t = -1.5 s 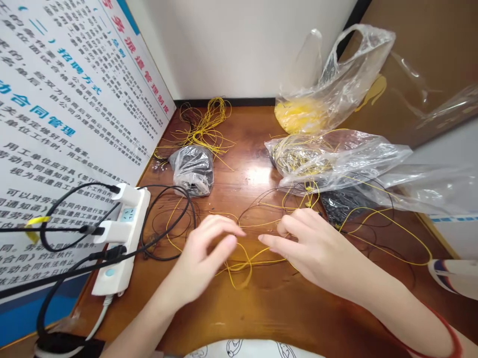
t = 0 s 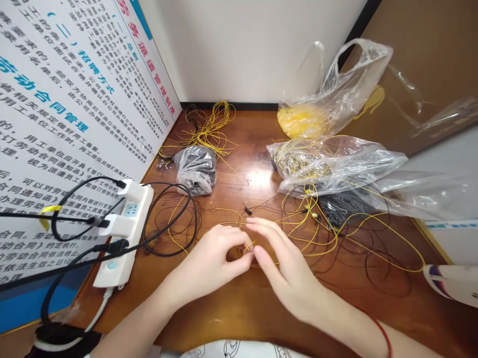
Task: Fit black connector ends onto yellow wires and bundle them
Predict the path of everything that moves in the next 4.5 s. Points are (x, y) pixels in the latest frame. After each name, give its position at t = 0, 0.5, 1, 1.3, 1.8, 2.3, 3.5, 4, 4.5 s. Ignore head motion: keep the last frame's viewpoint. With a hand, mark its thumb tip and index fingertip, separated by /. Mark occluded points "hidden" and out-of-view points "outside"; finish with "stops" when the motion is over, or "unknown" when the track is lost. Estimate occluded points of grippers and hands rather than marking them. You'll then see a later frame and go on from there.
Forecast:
thin yellow wire: (249, 248) (279, 257) (266, 229) (259, 241) (255, 238) (256, 233) (246, 232) stops
left hand: (250, 253)/(251, 262) (235, 236)/(236, 240) (256, 235)/(271, 256) (263, 240)/(255, 248) (244, 219)/(240, 229) (232, 218)/(229, 223) (242, 228)/(242, 238) (237, 232)/(239, 239) (237, 234)/(239, 241)
right hand: (259, 250)/(246, 235) (266, 238)/(267, 253) (269, 251)/(260, 259) (265, 256)/(258, 267) (276, 250)/(266, 249) (287, 245)/(278, 247) (251, 232)/(247, 235) (249, 231)/(246, 235) (249, 232)/(246, 239)

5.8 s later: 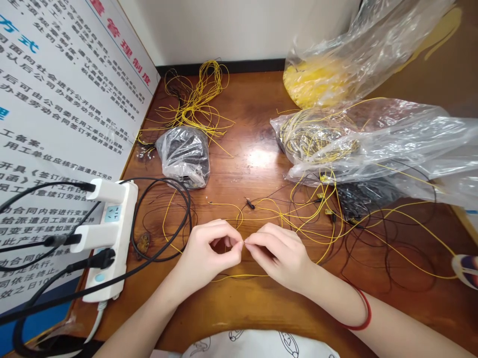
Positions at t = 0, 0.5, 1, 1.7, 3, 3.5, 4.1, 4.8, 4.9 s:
thin yellow wire: (244, 242) (246, 241) (245, 245) (245, 241) (274, 225) (251, 229) (244, 219) (254, 198) (251, 201)
black connector with thin black lead: (250, 205) (250, 205) (250, 205) (250, 205) (256, 224) (256, 242) (250, 235) (241, 221) (241, 220)
left hand: (237, 243)/(240, 252) (238, 240)/(241, 249) (249, 247)/(244, 261) (242, 245)/(246, 250) (257, 225)/(252, 216) (257, 243)/(249, 227) (251, 240)/(250, 234) (237, 226)/(239, 221) (238, 225)/(239, 221)
right hand: (248, 242)/(246, 246) (250, 240)/(247, 247) (255, 244)/(244, 247) (250, 241)/(247, 247) (280, 240)/(275, 245) (255, 228)/(251, 230) (251, 227)/(244, 234) (252, 224)/(248, 229) (249, 224)/(244, 228)

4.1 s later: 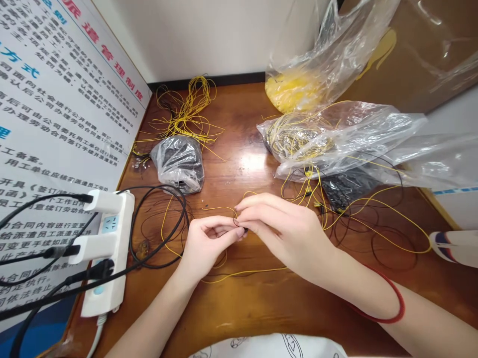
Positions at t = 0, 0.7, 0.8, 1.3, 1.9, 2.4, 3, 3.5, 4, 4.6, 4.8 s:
thin yellow wire: (238, 214) (247, 196) (244, 199) (244, 195) (245, 193) (244, 193) (245, 192) (246, 192) (246, 192) (236, 217) (238, 219)
black connector with thin black lead: (245, 230) (236, 218) (236, 217) (233, 217) (231, 219) (229, 218) (229, 219) (228, 216) stops
left hand: (246, 234)/(245, 229) (233, 224)/(234, 218) (233, 223)/(234, 218) (232, 222)/(232, 217) (229, 224)/(231, 219) (228, 223)/(230, 218) (226, 223)/(231, 218) (226, 220)/(229, 216) (228, 220)/(229, 216) stops
right hand: (245, 220)/(238, 227) (247, 220)/(243, 225) (244, 221)/(240, 225) (240, 219)/(239, 224) (238, 218)/(238, 223) (236, 219)/(236, 224) (235, 218)/(236, 223) (234, 215)/(236, 220) (233, 216)/(236, 220) (241, 216)/(240, 221) (243, 219)/(242, 225)

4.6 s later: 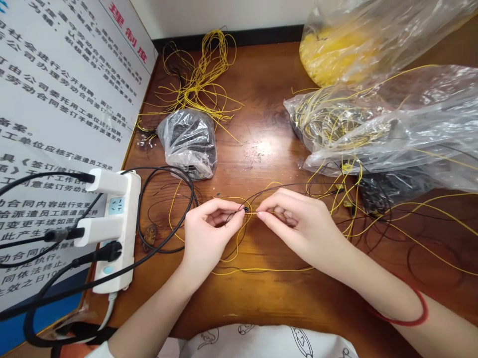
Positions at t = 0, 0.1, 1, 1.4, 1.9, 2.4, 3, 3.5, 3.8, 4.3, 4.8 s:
thin yellow wire: (254, 213) (257, 215) (262, 220) (260, 220) (260, 221) (260, 223) (262, 221) (261, 221) (262, 221) (263, 225) (264, 225)
black connector with thin black lead: (246, 210) (249, 211) (256, 219) (254, 219) (250, 219) (251, 223) (248, 220) (248, 220) stops
left hand: (245, 213)/(244, 210) (248, 215)/(247, 212) (258, 224)/(260, 220) (258, 223)/(260, 225) (259, 224)/(259, 227) (257, 229)/(257, 232) (256, 227)/(255, 228) (255, 226)/(254, 227) (256, 226)/(255, 229) (257, 229)/(256, 230) (258, 231)/(257, 232)
right hand: (261, 212)/(259, 218) (263, 216)/(261, 222) (267, 219)/(264, 226) (267, 221)/(263, 227) (267, 223)/(262, 227) (265, 225)/(262, 233) (267, 222)/(266, 226) (270, 221)/(265, 225) (268, 222)/(265, 228) (268, 223)/(268, 232) (269, 222)/(271, 236)

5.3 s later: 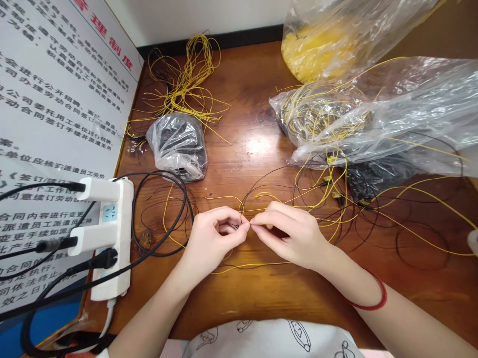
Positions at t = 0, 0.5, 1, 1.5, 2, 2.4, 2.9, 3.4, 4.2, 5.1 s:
left hand: (249, 227)/(249, 228) (247, 229)/(249, 232) (246, 221)/(247, 224) (248, 221)/(252, 219) (249, 225)/(246, 226) (248, 226)/(249, 229) (246, 225)/(248, 232) (245, 225)/(247, 236) (239, 220)/(241, 227) (239, 220)/(239, 226)
right hand: (257, 223)/(253, 228) (256, 224)/(255, 231) (258, 222)/(258, 229) (259, 220)/(259, 227) (257, 224)/(258, 234) (257, 224)/(258, 235) (256, 223)/(257, 233) (253, 225)/(255, 233) (256, 216)/(249, 218) (252, 212)/(247, 219)

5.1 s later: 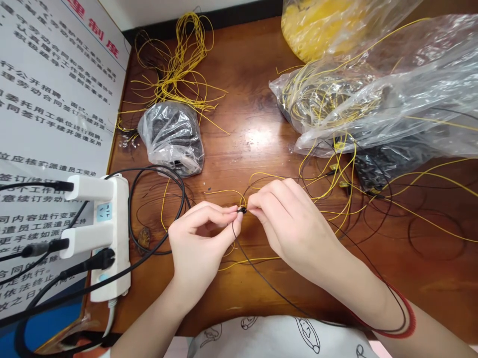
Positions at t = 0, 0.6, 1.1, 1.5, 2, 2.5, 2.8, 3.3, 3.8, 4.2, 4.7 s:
left hand: (240, 215)/(241, 221) (240, 216)/(242, 225) (239, 217)/(243, 224) (248, 216)/(240, 212) (254, 225)/(245, 215) (241, 216)/(240, 217) (242, 217)/(239, 222) (242, 217)/(241, 223) (242, 216)/(241, 222) (241, 216)/(241, 222) (241, 219)/(243, 225)
right hand: (255, 206)/(249, 214) (254, 208)/(250, 217) (252, 213)/(249, 218) (255, 209)/(251, 204) (253, 216)/(245, 215) (270, 208)/(260, 212) (266, 205)/(263, 216) (263, 209)/(258, 216) (262, 213)/(256, 216) (262, 210)/(256, 216) (261, 208)/(258, 216)

